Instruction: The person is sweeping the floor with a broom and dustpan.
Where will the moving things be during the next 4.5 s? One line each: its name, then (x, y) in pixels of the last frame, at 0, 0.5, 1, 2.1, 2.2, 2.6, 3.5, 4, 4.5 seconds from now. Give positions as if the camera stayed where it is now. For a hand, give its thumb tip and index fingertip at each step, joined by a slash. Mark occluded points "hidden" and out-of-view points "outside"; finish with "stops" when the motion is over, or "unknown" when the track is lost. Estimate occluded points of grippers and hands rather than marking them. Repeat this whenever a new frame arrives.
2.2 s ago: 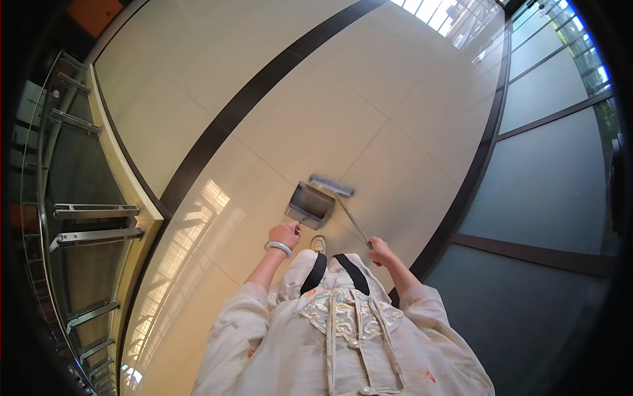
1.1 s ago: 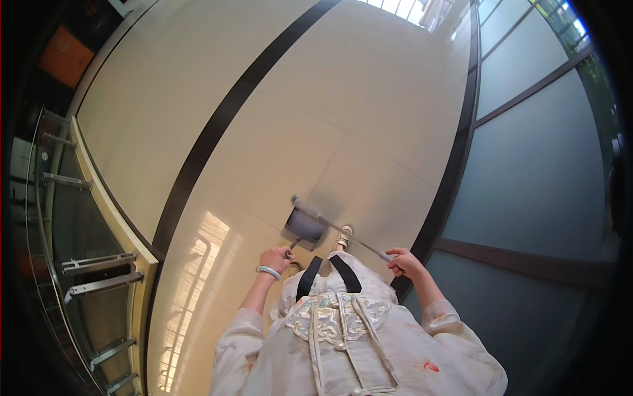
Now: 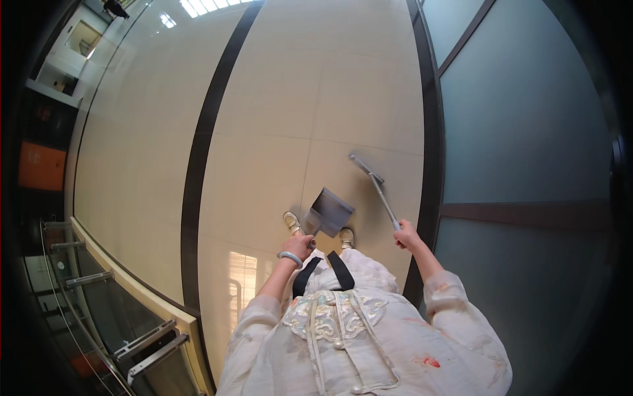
gray long-handled broom: (375, 182) (325, 202) (365, 210) (426, 233) (441, 240) (367, 247) (374, 247) (434, 279) (413, 309)
gray long-handled dustpan: (329, 212) (316, 209) (323, 206) (353, 229) (356, 230) (348, 240) (353, 247) (360, 248) (362, 252)
left hand: (311, 247)/(311, 245) (309, 239)/(307, 231) (310, 227)/(310, 222) (304, 255)/(304, 252) (304, 255)/(305, 253) (309, 257)/(309, 255) (307, 257)/(304, 255) (300, 256)/(295, 255) (305, 254)/(301, 252)
right hand: (394, 236)/(394, 227) (356, 260)/(358, 253) (374, 262)/(380, 252) (414, 309)/(420, 298) (414, 300)/(421, 293) (376, 331)/(381, 315) (377, 327)/(384, 311) (392, 349)/(398, 342) (370, 347)/(376, 341)

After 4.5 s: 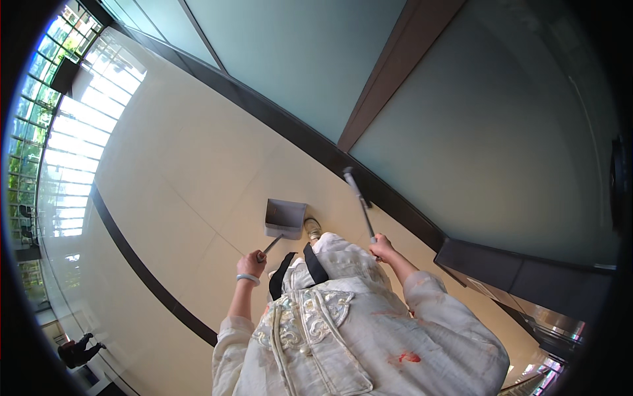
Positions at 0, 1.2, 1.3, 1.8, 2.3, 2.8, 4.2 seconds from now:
gray long-handled broom: (361, 200) (269, 182) (276, 175) (266, 205) (272, 196) (245, 181) (202, 238)
gray long-handled dustpan: (285, 219) (268, 231) (271, 238) (269, 238) (259, 229) (232, 237) (191, 257)
left hand: (263, 257)/(262, 258) (277, 267)/(276, 261) (283, 264)/(283, 258) (281, 253)/(280, 248) (281, 246)/(280, 244) (248, 254)/(247, 251) (205, 270)/(205, 267)
right hand: (372, 248)/(373, 241) (324, 203)/(320, 199) (323, 200)/(321, 197) (330, 194)/(325, 194) (319, 213)/(314, 208) (291, 195)/(288, 189) (237, 216)/(235, 208)

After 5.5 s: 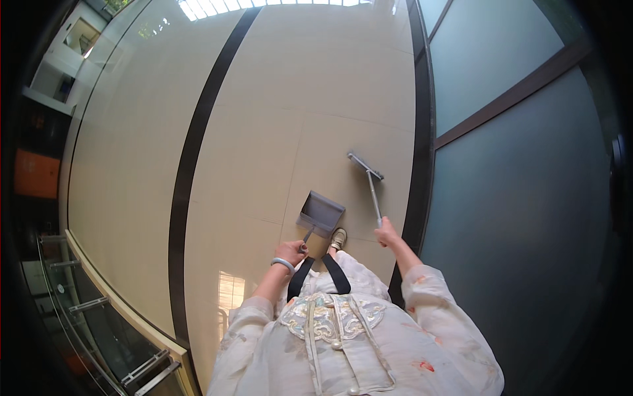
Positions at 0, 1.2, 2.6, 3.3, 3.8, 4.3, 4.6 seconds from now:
gray long-handled broom: (370, 178) (337, 179) (419, 147) (402, 147) (394, 136) (396, 106) (362, 107)
gray long-handled dustpan: (320, 214) (313, 167) (374, 152) (376, 146) (371, 138) (339, 113) (322, 98)
left hand: (305, 252)/(302, 250) (296, 189)/(299, 187) (345, 174)/(343, 172) (355, 165)/(355, 164) (356, 161)/(357, 160) (322, 136)/(324, 134) (314, 120)/(315, 119)
right hand: (377, 233)/(379, 224) (333, 242)/(342, 235) (428, 203)/(429, 197) (440, 208)/(437, 204) (412, 199)/(414, 191) (420, 169)/(420, 160) (379, 158)/(381, 151)

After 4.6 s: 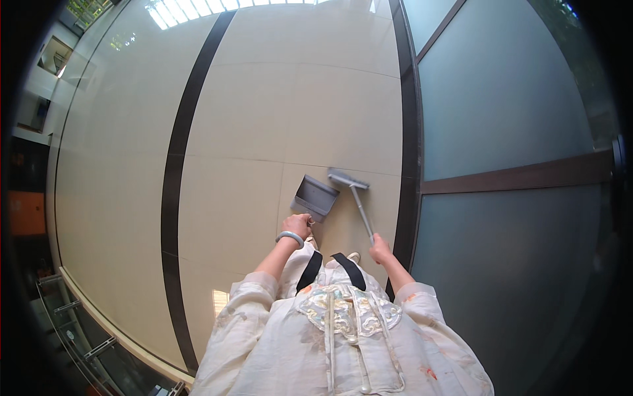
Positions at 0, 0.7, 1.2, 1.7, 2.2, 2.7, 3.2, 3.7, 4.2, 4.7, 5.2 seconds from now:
gray long-handled broom: (354, 191) (414, 169) (389, 188) (399, 157) (390, 164) (366, 190) (355, 144) (306, 198) (290, 151) (273, 182) (259, 188)
gray long-handled dustpan: (315, 198) (346, 186) (370, 190) (369, 191) (364, 196) (351, 197) (314, 198) (284, 209) (259, 221) (255, 226) (250, 219)
left hand: (309, 227)/(310, 222) (337, 220)/(337, 219) (360, 216)/(360, 214) (363, 224)/(362, 223) (362, 230)/(361, 227) (357, 222)/(356, 220) (325, 223)/(325, 221) (297, 228)/(295, 227) (273, 243)/(273, 242) (267, 245)/(268, 245) (265, 240)/(265, 240)
right hand: (373, 248)/(374, 239) (424, 221)/(425, 210) (434, 232)/(430, 221) (415, 199)/(413, 193) (429, 203)/(427, 195) (416, 212)/(410, 205) (394, 179)/(390, 171) (374, 201)/(366, 193) (329, 182)/(325, 175) (329, 182)/(322, 176) (315, 183)/(308, 179)

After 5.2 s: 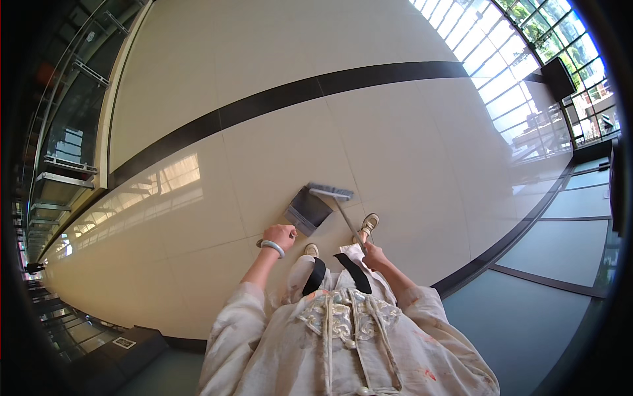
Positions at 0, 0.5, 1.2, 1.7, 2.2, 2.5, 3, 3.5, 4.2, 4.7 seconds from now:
gray long-handled broom: (337, 201) (378, 160) (403, 166) (462, 175) (426, 160) (429, 154) (417, 145) (454, 169) (446, 170) (491, 201)
gray long-handled dustpan: (308, 211) (336, 200) (370, 183) (404, 143) (404, 131) (402, 126) (401, 124) (410, 128) (442, 143) (456, 157)
left hand: (294, 236)/(293, 235) (324, 229)/(321, 228) (348, 203)/(345, 203) (383, 156)/(382, 155) (392, 141)/(390, 141) (392, 134)/(391, 136) (391, 134)/(390, 135) (394, 135)/(391, 136) (428, 145)/(426, 144) (437, 156)/(434, 154)
right hand: (367, 254)/(367, 246) (400, 213)/(399, 204) (432, 241)/(431, 230) (457, 223)/(459, 219) (430, 209)/(430, 205) (448, 209)/(447, 205) (428, 192)/(428, 188) (454, 217)/(455, 215) (449, 233)/(449, 230) (465, 223)/(467, 223)

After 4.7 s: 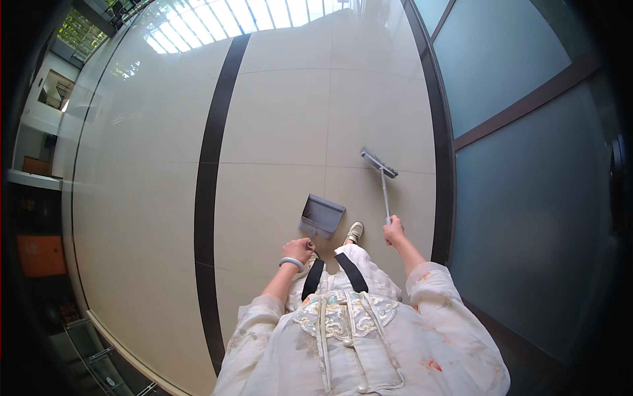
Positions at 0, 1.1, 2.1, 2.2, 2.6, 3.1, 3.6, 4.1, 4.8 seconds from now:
gray long-handled broom: (383, 175) (357, 201) (347, 203) (355, 185) (357, 188) (303, 166) (243, 201) (294, 132) (298, 121)
gray long-handled dustpan: (321, 217) (334, 202) (327, 208) (325, 206) (309, 214) (247, 210) (217, 211) (230, 193) (257, 162)
left hand: (312, 247)/(309, 246) (314, 236)/(313, 235) (312, 250)/(311, 247) (309, 248)/(310, 245) (309, 245)/(309, 240) (261, 240)/(263, 235) (225, 231)/(226, 230) (235, 222)/(236, 222) (249, 200)/(248, 201)
right hand: (385, 228)/(387, 219) (400, 254)/(397, 246) (409, 250)/(405, 238) (411, 248)/(409, 236) (382, 244)/(383, 237) (364, 211)/(363, 199) (298, 226)/(299, 216) (322, 181)/(323, 169) (356, 163)/(353, 154)

